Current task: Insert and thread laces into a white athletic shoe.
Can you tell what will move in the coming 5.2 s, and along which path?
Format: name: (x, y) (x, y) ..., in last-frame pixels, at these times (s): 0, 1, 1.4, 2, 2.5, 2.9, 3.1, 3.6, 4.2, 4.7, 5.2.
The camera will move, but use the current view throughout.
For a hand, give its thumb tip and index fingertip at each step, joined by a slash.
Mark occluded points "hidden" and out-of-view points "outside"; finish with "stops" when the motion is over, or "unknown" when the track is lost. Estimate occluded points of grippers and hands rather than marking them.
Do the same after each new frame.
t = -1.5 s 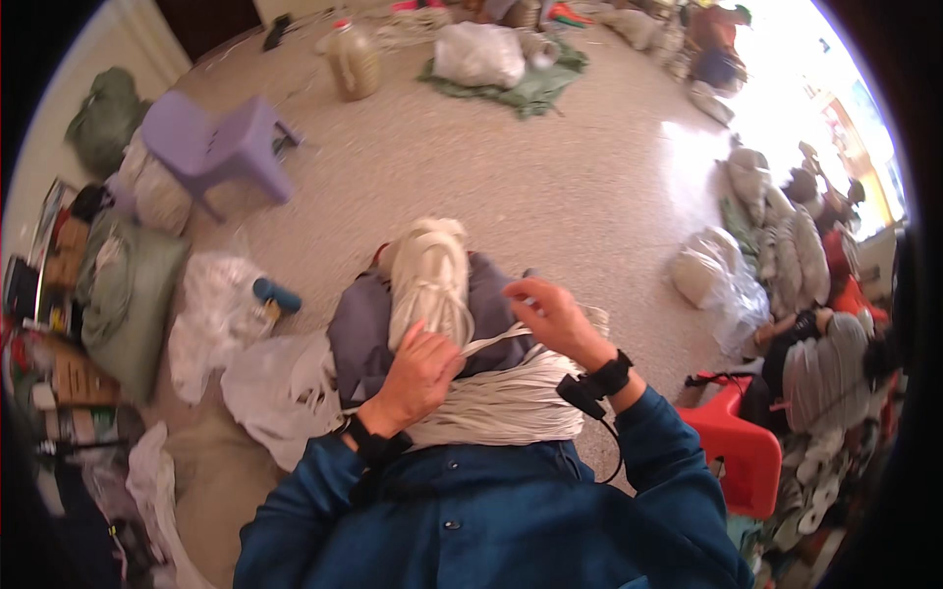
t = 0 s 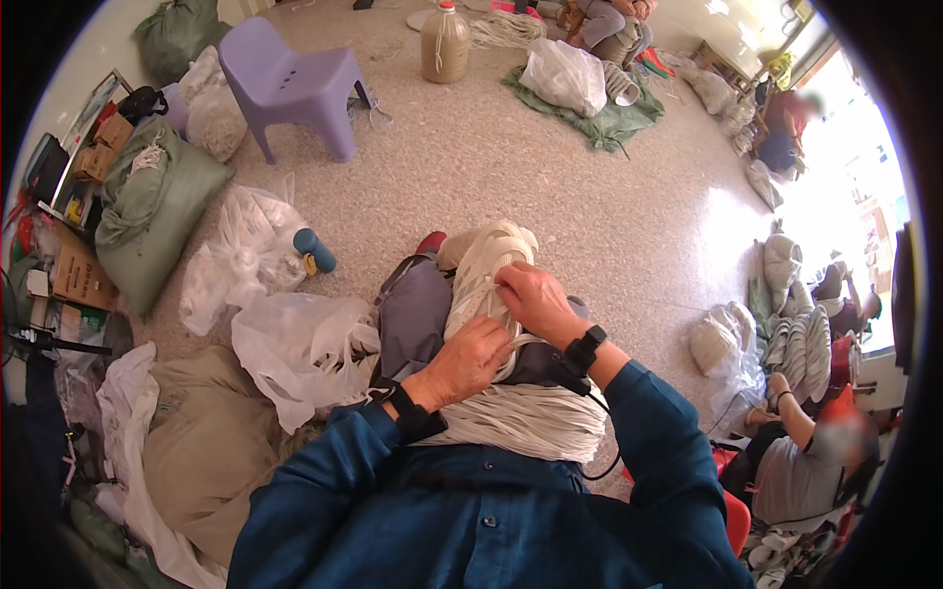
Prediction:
white flat shoelace: (510, 327) (484, 302) (491, 309) (505, 329) (525, 302) (497, 308) (495, 315) (485, 314) (508, 341) (511, 347) (516, 330)
left hand: (509, 349)/(509, 342) (471, 291)/(479, 312) (476, 299)/(481, 317) (485, 301)/(487, 318) (481, 315)/(481, 331) (501, 349)/(495, 347) (499, 349)/(493, 348) (500, 345)/(493, 348) (541, 407)/(520, 419) (545, 441)/(528, 440) (519, 396)/(509, 391)
right hand: (501, 287)/(501, 279) (501, 324)/(515, 323) (508, 316)/(507, 323) (518, 377)/(507, 377) (603, 307)/(598, 296) (501, 286)/(498, 281) (487, 277)/(491, 276) (453, 260)/(455, 260) (499, 263)/(491, 263) (538, 299)/(529, 290) (541, 305)/(540, 285)

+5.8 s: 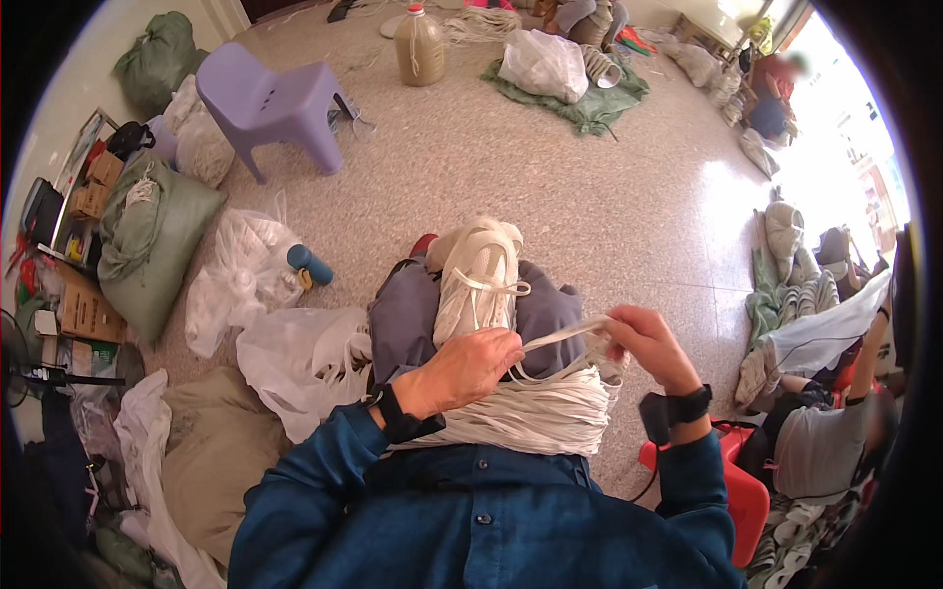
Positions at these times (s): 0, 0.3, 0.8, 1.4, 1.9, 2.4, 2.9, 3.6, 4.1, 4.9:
white flat shoelace: (533, 342) (509, 316) (488, 350) (495, 362) (493, 345) (500, 342) (496, 344) (493, 328) (483, 324) (482, 307)
left hand: (522, 359)/(512, 354) (515, 353)/(505, 363) (515, 442)/(496, 462) (528, 471)/(508, 478) (522, 436)/(506, 444) (542, 444)/(538, 442) (531, 453)/(518, 448) (518, 403)/(513, 393) (485, 298)/(491, 311) (473, 301)/(459, 307)
right hand: (606, 324)/(598, 327) (510, 260)/(518, 234) (485, 263)/(498, 231) (482, 260)/(496, 230) (524, 287)/(521, 275) (490, 316)/(473, 320) (499, 305)/(482, 313) (499, 308)/(495, 313) (489, 327)/(482, 337) (498, 320)/(497, 307)

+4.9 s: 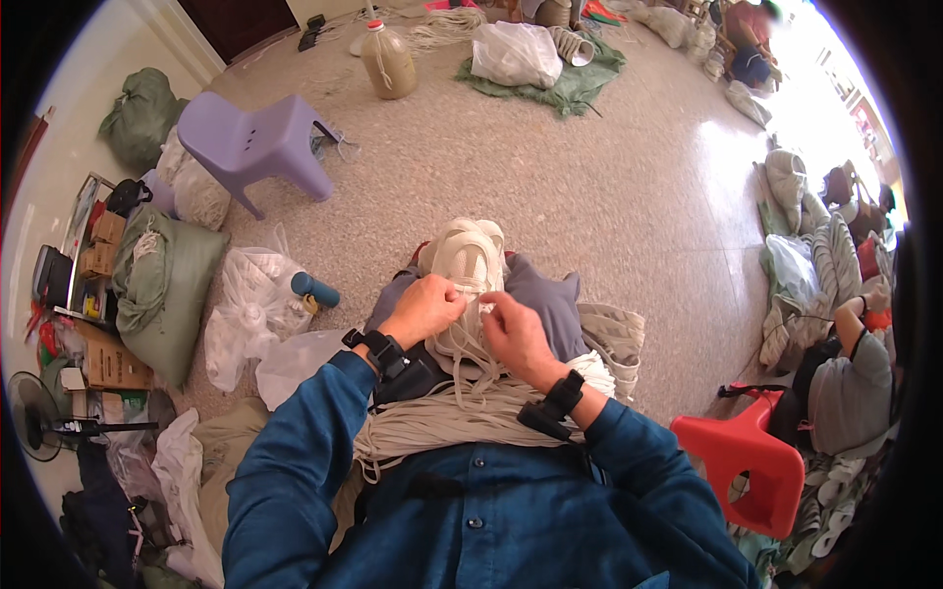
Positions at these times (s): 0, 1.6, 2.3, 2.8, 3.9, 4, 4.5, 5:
left hand: (460, 302)/(449, 309) (411, 293)/(417, 302) (224, 347)/(223, 337) (179, 383)/(178, 371) (422, 279)/(430, 276) (435, 274)/(439, 269) (448, 285)/(446, 283) (451, 290)/(450, 287)
right hand: (485, 317)/(484, 304) (501, 305)/(485, 311) (733, 323)/(727, 343) (766, 367)/(758, 365) (498, 334)/(492, 334) (501, 326)/(496, 327) (503, 330)/(506, 332) (510, 302)/(513, 302)

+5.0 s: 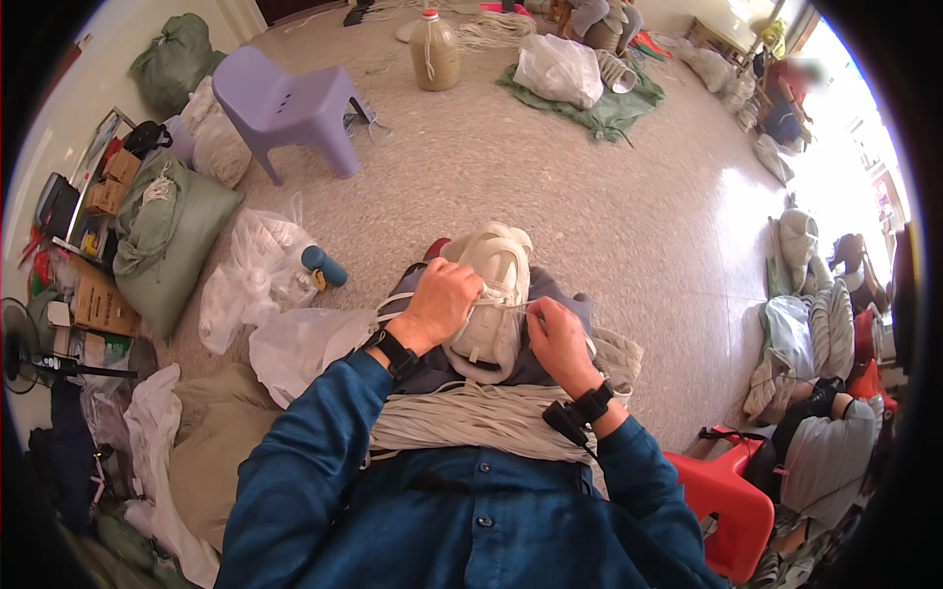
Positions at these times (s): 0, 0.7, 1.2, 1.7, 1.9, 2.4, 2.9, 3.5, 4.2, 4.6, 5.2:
white flat shoelace: (495, 302) (493, 295) (492, 294) (489, 297) (491, 296) (488, 296) (487, 301) (468, 306) (500, 308) (494, 308) (445, 308)
left hand: (477, 292)/(476, 288) (508, 338)/(503, 304) (513, 339)/(507, 303) (501, 327)/(508, 305) (501, 327)/(509, 304) (503, 321)/(510, 307) (475, 319)/(477, 324) (420, 324)/(419, 316) (492, 315)/(497, 305) (480, 315)/(484, 305) (303, 323)/(304, 324)
right hand: (533, 314)/(535, 314) (522, 305)/(525, 304) (519, 302)/(525, 301) (527, 302)/(532, 304) (518, 300)/(524, 301) (518, 316)/(524, 318) (518, 312)/(526, 307) (518, 305)/(519, 296) (513, 321)/(514, 313) (513, 324)/(519, 325) (510, 326)/(519, 321)

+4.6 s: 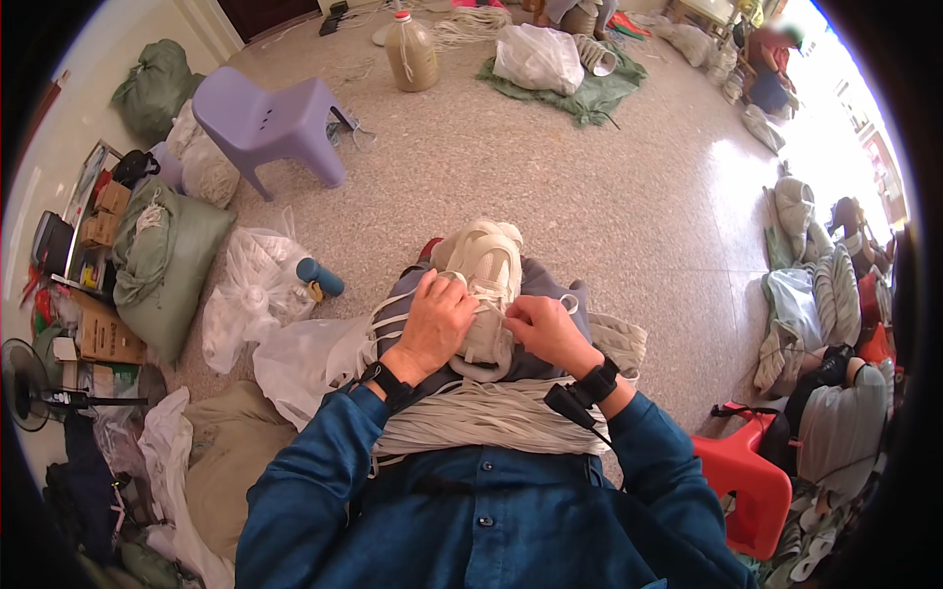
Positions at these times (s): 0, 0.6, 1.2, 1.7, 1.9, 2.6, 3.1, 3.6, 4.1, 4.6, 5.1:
white flat shoelace: (486, 305) (438, 310) (438, 325) (469, 297) (469, 292) (471, 287) (465, 295) (504, 299) (492, 300) (480, 302) (490, 304)
left hand: (473, 314)/(475, 304) (300, 337)/(300, 338) (303, 427)/(298, 422) (464, 310)/(459, 283) (464, 306)/(467, 282) (463, 297)/(463, 290) (465, 296)/(464, 292) (467, 301)/(462, 297) (479, 312)/(478, 310) (470, 311)/(463, 311) (478, 312)/(472, 317)
right hand: (506, 320)/(513, 320) (504, 321)/(513, 316) (498, 324)/(507, 296) (502, 320)/(491, 301) (494, 317)/(478, 294) (489, 317)/(478, 293) (480, 304)/(477, 293) (702, 366)/(704, 368) (512, 322)/(509, 304) (507, 319)/(495, 299) (510, 314)/(512, 309)

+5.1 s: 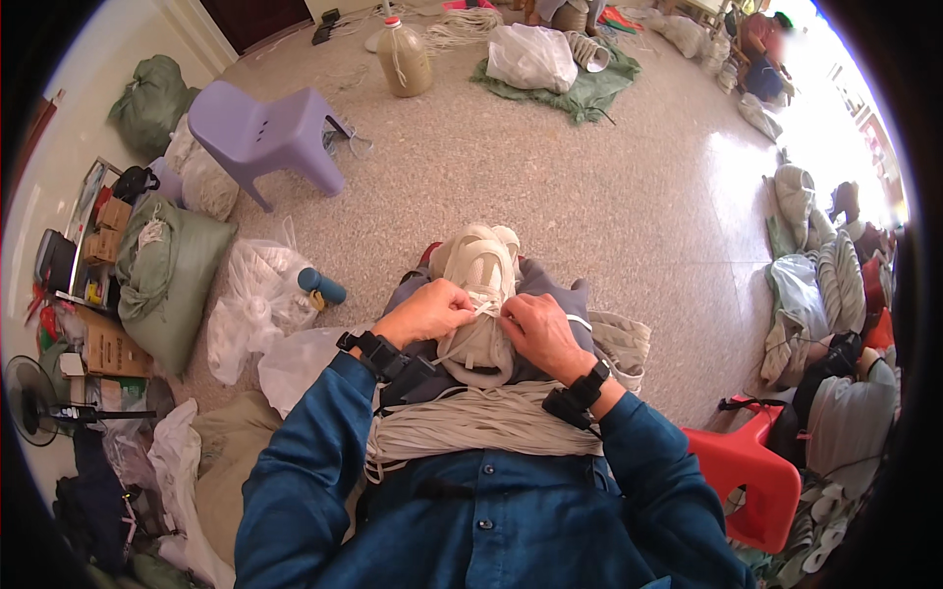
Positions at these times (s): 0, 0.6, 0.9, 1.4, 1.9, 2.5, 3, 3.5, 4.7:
white flat shoelace: (486, 308) (500, 315) (502, 315) (499, 316) (478, 310) (496, 324) (499, 314) (463, 308) (482, 312)
left hand: (475, 316)/(469, 321) (469, 321)/(451, 316) (469, 322)/(457, 311) (464, 317)/(461, 302) (462, 322)/(461, 303) (484, 328)/(481, 316) (483, 289)/(491, 282) (328, 245)/(349, 225) (292, 362)/(300, 360)
right hand: (506, 317)/(508, 311) (587, 343)/(597, 345) (629, 353)/(637, 355) (601, 337)/(605, 331) (491, 339)/(493, 340) (502, 355)/(507, 354) (495, 348)/(504, 349) (546, 352)/(549, 367) (722, 346)/(721, 344)

